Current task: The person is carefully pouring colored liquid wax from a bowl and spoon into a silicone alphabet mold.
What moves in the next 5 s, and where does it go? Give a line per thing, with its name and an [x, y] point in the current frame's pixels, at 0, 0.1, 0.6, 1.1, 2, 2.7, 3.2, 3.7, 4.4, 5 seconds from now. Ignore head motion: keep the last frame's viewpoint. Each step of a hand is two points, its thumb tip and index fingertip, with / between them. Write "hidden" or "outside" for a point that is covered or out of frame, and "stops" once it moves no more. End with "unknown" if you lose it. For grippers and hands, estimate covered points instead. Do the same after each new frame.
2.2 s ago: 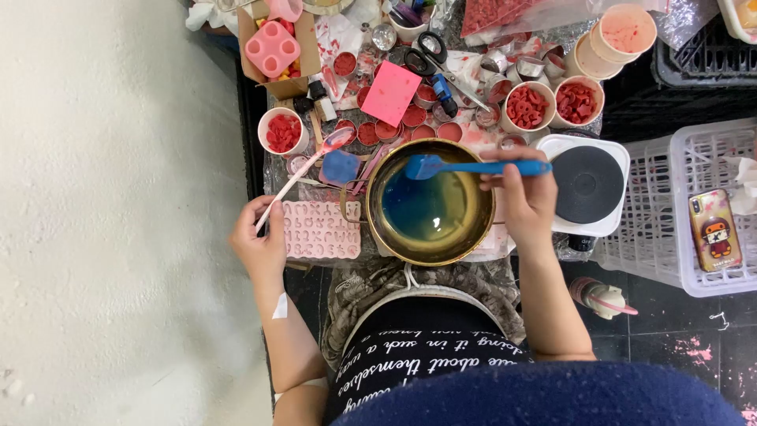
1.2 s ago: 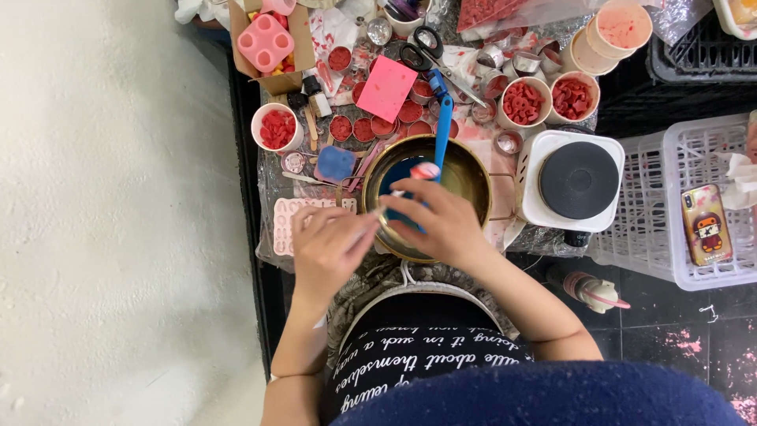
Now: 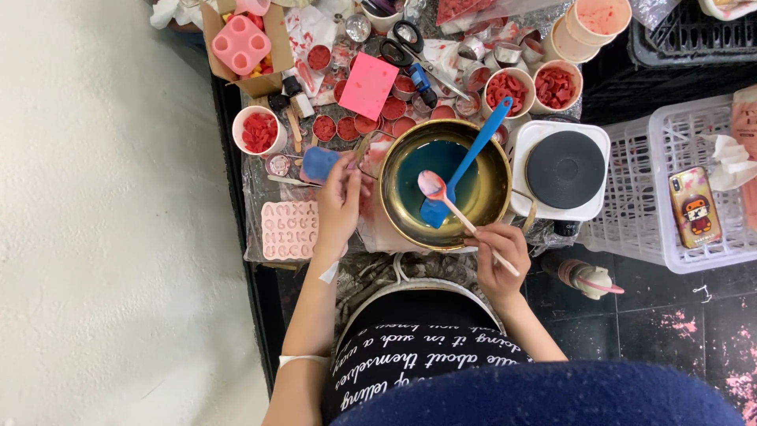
long pink spoon: [466, 221] [465, 219] [453, 214] [444, 221] [346, 238] [401, 218] [439, 218] [441, 220] [352, 241] [401, 221]
left hand: [358, 173]/[358, 155] [347, 176]/[347, 160] [304, 189]/[305, 182] [259, 203]/[276, 191] [198, 232]/[250, 194] [210, 222]/[256, 192] stops
right hand: [485, 237]/[481, 229] [476, 235]/[475, 231] [464, 234]/[463, 230] [462, 235]/[462, 229] [368, 249]/[362, 244] [421, 234]/[417, 233] [454, 232]/[453, 228] [468, 229]/[466, 221] [380, 253]/[373, 248] [424, 236]/[421, 233]

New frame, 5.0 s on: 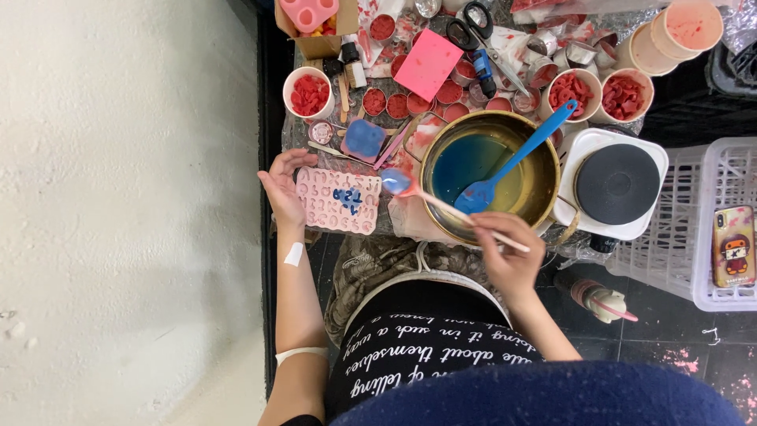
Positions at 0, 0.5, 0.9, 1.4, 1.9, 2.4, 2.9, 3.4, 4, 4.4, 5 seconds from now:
long pink spoon: [452, 211] [490, 212] [490, 213] [419, 211] [410, 212] [500, 207] [490, 219] [448, 215] [408, 217] [497, 200] [489, 216]
right hand: [473, 230]/[472, 226] [508, 227]/[509, 218] [515, 229]/[514, 220] [443, 223]/[439, 215] [429, 233]/[425, 227] [512, 228]/[516, 224] [515, 234]/[515, 224] [479, 227]/[479, 221] [434, 242]/[427, 238] [514, 221]/[519, 216] [513, 232]/[513, 224]

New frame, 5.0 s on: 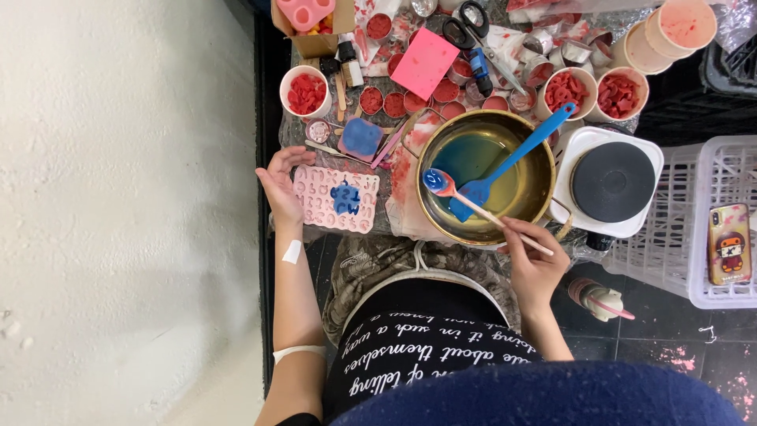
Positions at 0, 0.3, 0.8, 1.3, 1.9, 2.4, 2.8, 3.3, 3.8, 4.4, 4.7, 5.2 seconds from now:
blue silicone spatula: [513, 159] [513, 159] [513, 159] [513, 159] [513, 159] [524, 159] [445, 143] [350, 167] [299, 178] [267, 180] [264, 184] [290, 174]
long pink spoon: [485, 213] [476, 211] [403, 215] [424, 211] [549, 208] [625, 240] [560, 227] [536, 216] [527, 211] stops
left hand: [255, 169]/[303, 151] [254, 170]/[303, 151] [253, 170]/[301, 151] [256, 171]/[299, 153] [428, 166]/[427, 156] [526, 164]/[514, 156] [454, 147]/[452, 140] [327, 156]/[349, 161] [282, 169]/[299, 172] [258, 173]/[268, 174] [257, 178]/[271, 178] [280, 167]/[293, 168]
right hand: [510, 229]/[509, 221] [505, 227]/[506, 220] [427, 232]/[424, 226] [443, 232]/[443, 229] [576, 228]/[581, 225] [660, 262]/[672, 265] [591, 240]/[598, 237] [566, 228]/[573, 224] [556, 222]/[562, 217] stops

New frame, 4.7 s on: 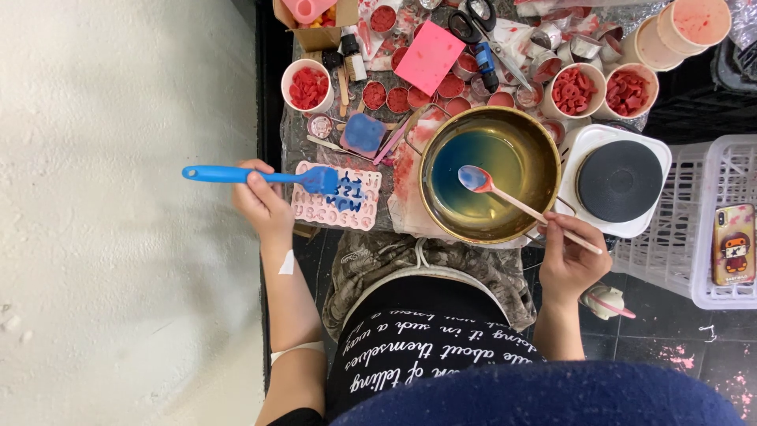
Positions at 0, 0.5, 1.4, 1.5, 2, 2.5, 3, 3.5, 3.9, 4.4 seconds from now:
blue silicone spatula: [263, 178] [289, 168] [298, 178] [302, 177] [255, 176] [259, 170] [251, 173] [239, 174] [234, 184] [234, 183]
long pink spoon: [528, 211] [526, 210] [521, 211] [520, 211] [521, 210] [525, 197] [489, 209] [432, 211] [382, 211] [375, 208]
left hand: [255, 171]/[270, 172] [279, 161]/[291, 162] [284, 171]/[301, 174] [290, 167]/[305, 170] [242, 167]/[257, 170] [232, 169]/[253, 165] [221, 172]/[245, 166] [211, 175]/[236, 167] [206, 186]/[230, 178] [210, 184]/[233, 179]
right hand: [557, 221]/[563, 216] [553, 219]/[561, 215] [550, 219]/[559, 215] [551, 219]/[573, 225] [551, 218]/[574, 223] [557, 213]/[570, 217] [519, 227]/[531, 229] [472, 220]/[481, 218] [408, 221]/[420, 219] [399, 221]/[411, 217]

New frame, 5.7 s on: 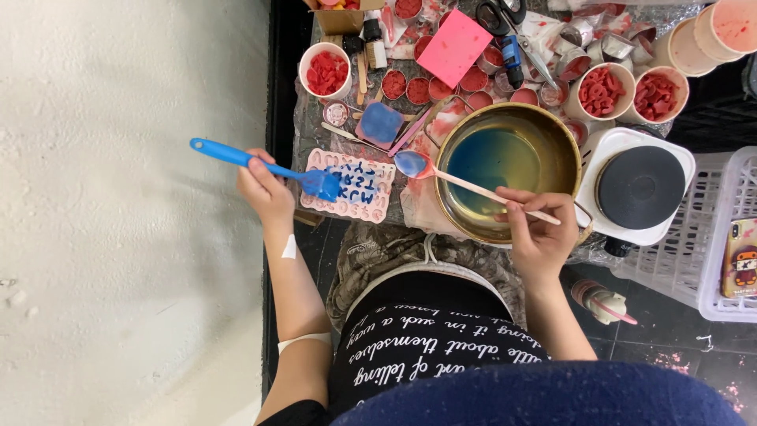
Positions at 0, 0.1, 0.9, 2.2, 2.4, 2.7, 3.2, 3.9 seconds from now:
blue silicone spatula: [267, 167] [258, 168] [262, 166] [239, 176] [271, 169] [278, 162] [240, 164] [243, 164]
long pink spoon: [474, 188] [479, 188] [526, 201] [390, 195] [425, 188] [449, 194] [483, 191] [520, 206]
left hand: [253, 158]/[270, 161] [246, 161]/[261, 163] [248, 162]/[267, 162] [225, 171]/[246, 168] [249, 163]/[270, 162] [260, 151]/[278, 154] [227, 156]/[245, 160] [228, 158]/[247, 158]
right hand: [514, 202]/[528, 201] [519, 203]/[535, 202] [556, 219]/[567, 226] [415, 207]/[427, 204] [457, 198]/[470, 197] [484, 205]/[498, 206] [522, 207]/[538, 208] [545, 225]/[557, 234]

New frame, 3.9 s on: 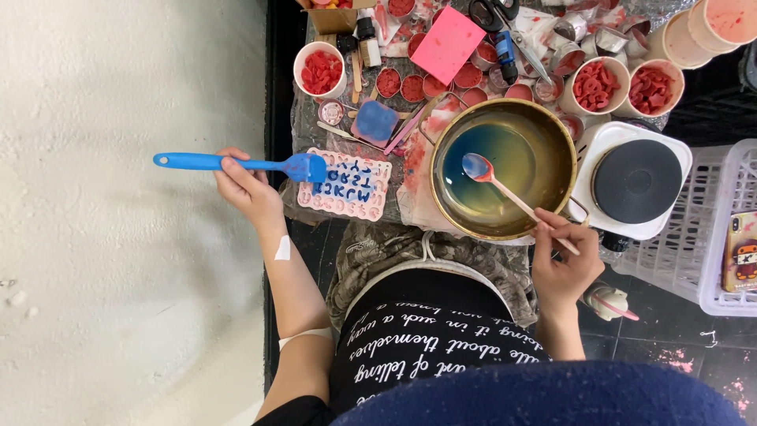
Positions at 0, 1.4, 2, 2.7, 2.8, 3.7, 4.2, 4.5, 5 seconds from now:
blue silicone spatula: [241, 164] [227, 170] [226, 172] [225, 177] [227, 176] [245, 171] [231, 173] [226, 171] [253, 154]
long pink spoon: [518, 202] [509, 209] [492, 201] [359, 192] [358, 191] [367, 186] [416, 177] [462, 183] [522, 198]
left hand: [226, 159]/[245, 158] [209, 166]/[229, 165] [206, 169]/[229, 165] [211, 174]/[232, 172] [213, 173]/[234, 171] [232, 164]/[249, 165] [222, 166]/[238, 168] [212, 167]/[232, 165] [239, 150]/[258, 149]
right hand: [543, 222]/[555, 230] [537, 227]/[547, 235] [532, 219]/[547, 224] [387, 205]/[396, 201] [386, 207]/[394, 201] [394, 200]/[405, 198] [443, 190]/[460, 192] [499, 198]/[513, 199] [544, 223]/[555, 231]

